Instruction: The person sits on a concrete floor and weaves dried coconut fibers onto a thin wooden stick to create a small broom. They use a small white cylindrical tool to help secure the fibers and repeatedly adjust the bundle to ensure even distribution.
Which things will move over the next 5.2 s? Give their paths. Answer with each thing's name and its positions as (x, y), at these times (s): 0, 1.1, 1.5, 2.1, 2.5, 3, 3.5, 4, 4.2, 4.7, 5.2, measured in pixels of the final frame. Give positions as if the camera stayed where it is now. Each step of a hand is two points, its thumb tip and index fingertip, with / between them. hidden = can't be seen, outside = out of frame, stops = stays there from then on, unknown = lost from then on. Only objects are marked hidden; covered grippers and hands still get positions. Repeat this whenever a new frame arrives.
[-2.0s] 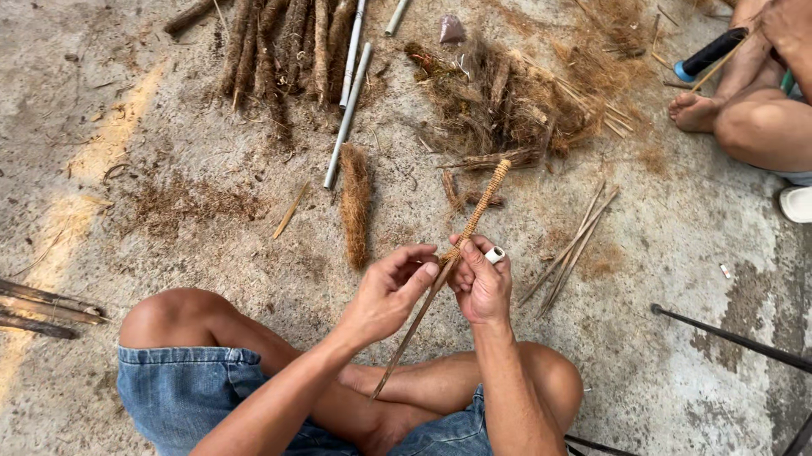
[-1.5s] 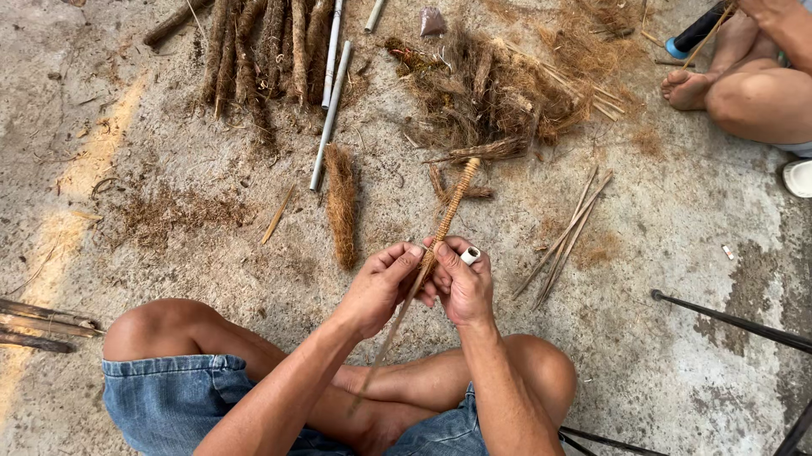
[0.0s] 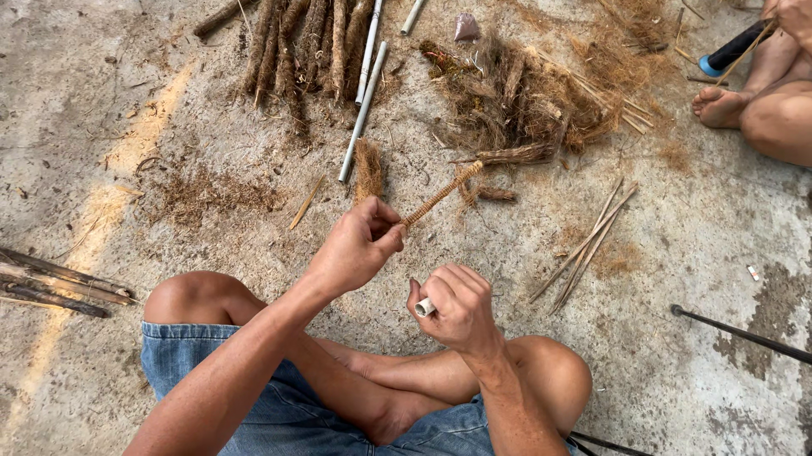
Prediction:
thin wooden stick wrapped with coconut fiber: (391, 236) (405, 275) (384, 244) (372, 316) (414, 254) (431, 268) (431, 268) (457, 248) (457, 245) (467, 243) (549, 248)
small white tube with black thread: (426, 307) (464, 263) (415, 301) (446, 296) (477, 264) (494, 258) (493, 257) (511, 250) (510, 248) (520, 249) (601, 269)
left hand: (404, 230)/(398, 226) (416, 284)/(417, 279) (397, 242)/(392, 241) (398, 334)/(397, 330) (421, 248)/(421, 242) (430, 258)/(438, 244) (406, 251)/(404, 223) (420, 328)/(424, 298) (418, 342)/(422, 313) (417, 338)/(420, 315) (390, 276)/(393, 259)
right hand: (414, 281)/(432, 299) (443, 268)/(451, 280) (400, 286)/(421, 299) (416, 316)/(440, 313) (451, 251)/(449, 239) (465, 243)/(454, 240) (464, 242)/(455, 239) (486, 232)/(479, 230) (484, 231)/(478, 229) (494, 231)/(489, 232) (582, 243)/(574, 241)

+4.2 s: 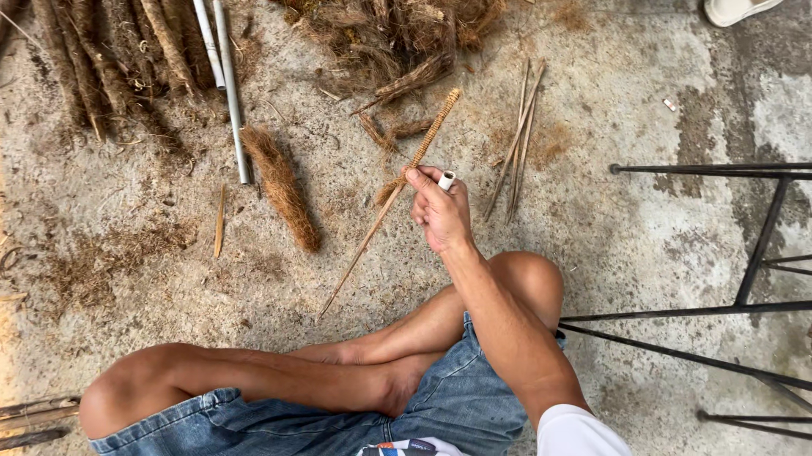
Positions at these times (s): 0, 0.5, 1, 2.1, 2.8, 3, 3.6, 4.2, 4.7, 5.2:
thin wooden stick wrapped with coconut fiber: (391, 200) (400, 194) (483, 167) (382, 215) (363, 218) (370, 220) (387, 233) (357, 214) (375, 213) (382, 214)
small white tube with black thread: (445, 182) (455, 180) (539, 170) (428, 186) (404, 213) (408, 208) (418, 193) (404, 197) (411, 188) (410, 189)
left hand: (389, 352)/(380, 324) (385, 352)/(379, 329) (329, 294)/(323, 276) (371, 201)/(368, 193) (376, 203)/(378, 196) (377, 200)/(380, 203) (395, 214)/(387, 179) (369, 202)/(362, 170) (383, 214)/(379, 178) (387, 221)/(393, 185)
right hand: (413, 175)/(406, 174) (423, 171)/(418, 172) (513, 151)/(505, 150) (397, 185)/(396, 187) (400, 199)/(395, 197) (404, 195)/(399, 193) (417, 186)/(405, 184) (413, 191)/(411, 181) (420, 185)/(423, 174) (406, 186)/(423, 156)

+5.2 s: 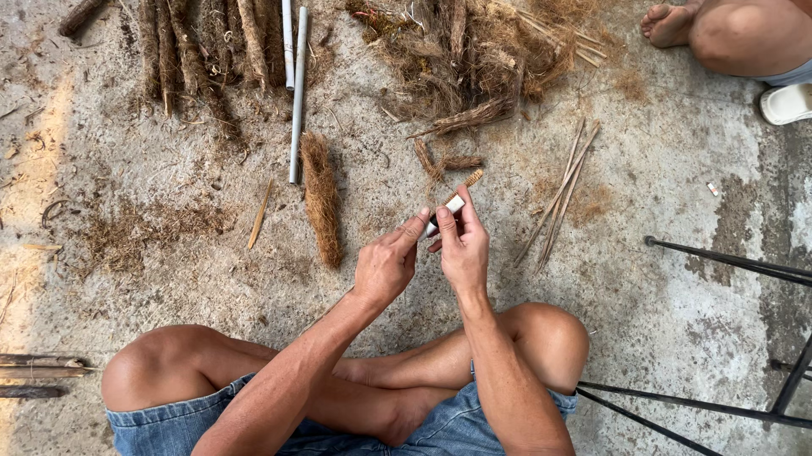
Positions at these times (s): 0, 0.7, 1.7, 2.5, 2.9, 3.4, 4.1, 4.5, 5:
thin wooden stick wrapped with coconut fiber: (411, 234) (411, 231) (394, 228) (406, 229) (412, 232) (407, 226) (380, 218) (385, 225) (386, 233)
small white tube with black thread: (441, 215) (434, 210) (421, 233) (448, 210) (442, 211) (428, 206) (430, 237) (457, 259) (434, 233)
left hand: (413, 242)/(427, 209) (404, 249)/(423, 207) (405, 224)/(403, 185) (408, 236)/(419, 198) (404, 244)/(427, 204) (406, 236)/(420, 197) (388, 205)/(383, 174) (393, 206)/(393, 189) (393, 211)/(393, 188)
right hand: (440, 212)/(459, 185) (424, 222)/(453, 185) (414, 250)/(411, 210) (446, 212)/(460, 196) (433, 214)/(462, 181) (417, 230)/(445, 182) (415, 250)/(419, 243) (425, 239)/(440, 256) (418, 231)/(422, 215)

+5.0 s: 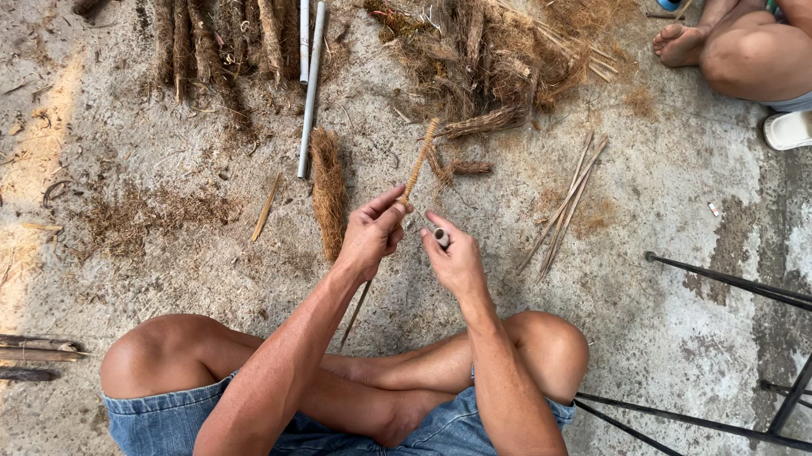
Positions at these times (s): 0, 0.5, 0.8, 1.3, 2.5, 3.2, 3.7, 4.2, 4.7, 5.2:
thin wooden stick wrapped with coconut fiber: (390, 232) (399, 235) (391, 240) (390, 281) (379, 268) stops
small white tube with black thread: (439, 236) (425, 248) (455, 252) (472, 264) (462, 266) stops
long bundle of brown coconut fiber: (329, 193) (329, 193) (329, 193) (329, 193) (346, 196) (360, 182) (351, 187) (305, 175) (231, 167) (214, 144)
small tuft of brown coconut fiber: hidden hidden hidden hidden hidden hidden hidden (415, 164) (452, 160) (439, 166)
left hand: (400, 211)/(400, 188) (412, 224)/(414, 209) (405, 229)/(409, 216) (415, 261)/(420, 246) (341, 219)/(337, 196) (343, 210)/(342, 180) (335, 180)/(338, 182) (275, 166)/(285, 161) (200, 163)/(206, 156) (202, 157)/(197, 142)
right hand: (424, 233)/(428, 217) (413, 239)/(420, 258) (452, 239)/(450, 236) (462, 257)/(465, 255) (368, 185)/(377, 161) (375, 174)/(391, 157) (387, 177)/(392, 170) (440, 160)/(444, 155) (490, 162)/(494, 157) (474, 158)/(478, 148)

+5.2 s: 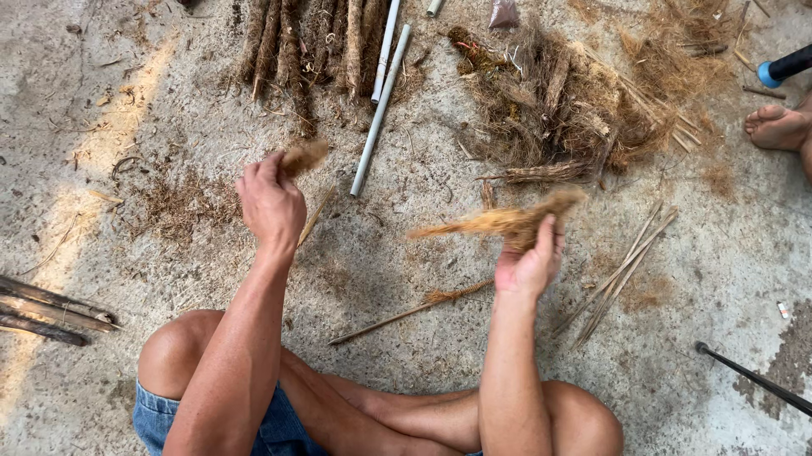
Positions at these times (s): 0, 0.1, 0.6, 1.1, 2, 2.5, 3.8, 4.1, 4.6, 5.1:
long bundle of brown coconut fiber: (294, 162) (301, 178) (271, 218) stops
small tuft of brown coconut fiber: (510, 222) (489, 222) (445, 222) (431, 205) (450, 227) (453, 251) (437, 266) (419, 261) (413, 268) (421, 253)
left hand: (281, 173)/(279, 157) (290, 180)/(289, 167) (415, 253)/(409, 234) (393, 229)/(394, 220) (394, 252)/(409, 233) (424, 287)/(429, 257) (420, 284)/(425, 271) (404, 283)/(408, 248) (391, 243)/(416, 180) (428, 269)/(445, 211)
right hand: (550, 222)/(555, 212) (524, 216)/(527, 209) (460, 221)/(463, 216) (447, 222)/(468, 199) (477, 218)/(483, 208) (485, 236)/(489, 228) (454, 284)/(468, 254) (427, 264)/(428, 245) (437, 296)/(431, 218) (509, 214)/(517, 142)

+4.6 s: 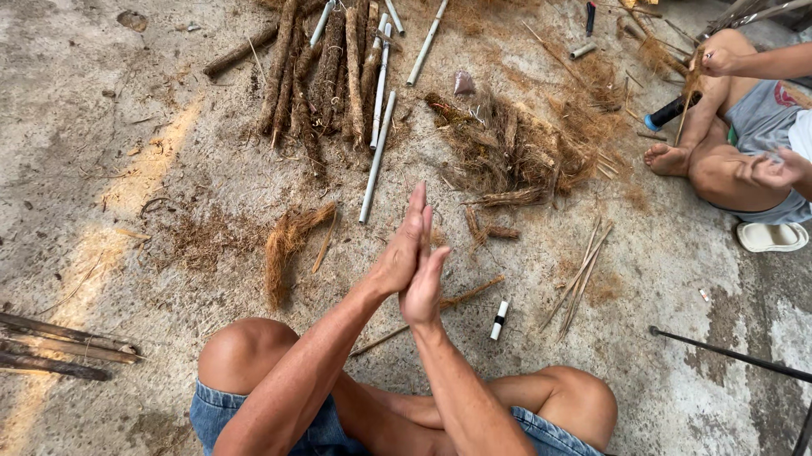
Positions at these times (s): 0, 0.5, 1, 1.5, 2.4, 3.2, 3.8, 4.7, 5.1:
small tuft of brown coconut fiber: (425, 241) (427, 233) (416, 238) (430, 245) (405, 215) (393, 213) (388, 217) (373, 209) (406, 214)
left hand: (413, 215)/(418, 183) (437, 238)/(440, 204) (420, 225)/(425, 210) (424, 221)/(432, 188) (388, 195)/(393, 188) (365, 183)/(366, 177) (358, 186)/(356, 178) (331, 175)/(330, 166) (398, 200)/(407, 195)
right hand: (448, 249)/(431, 209) (488, 191)/(482, 155) (428, 222)/(422, 209) (458, 233)/(439, 189) (407, 241)/(417, 215) (406, 247)/(413, 229) (403, 260)/(414, 260) (421, 260)/(421, 250) (407, 230)/(418, 203)

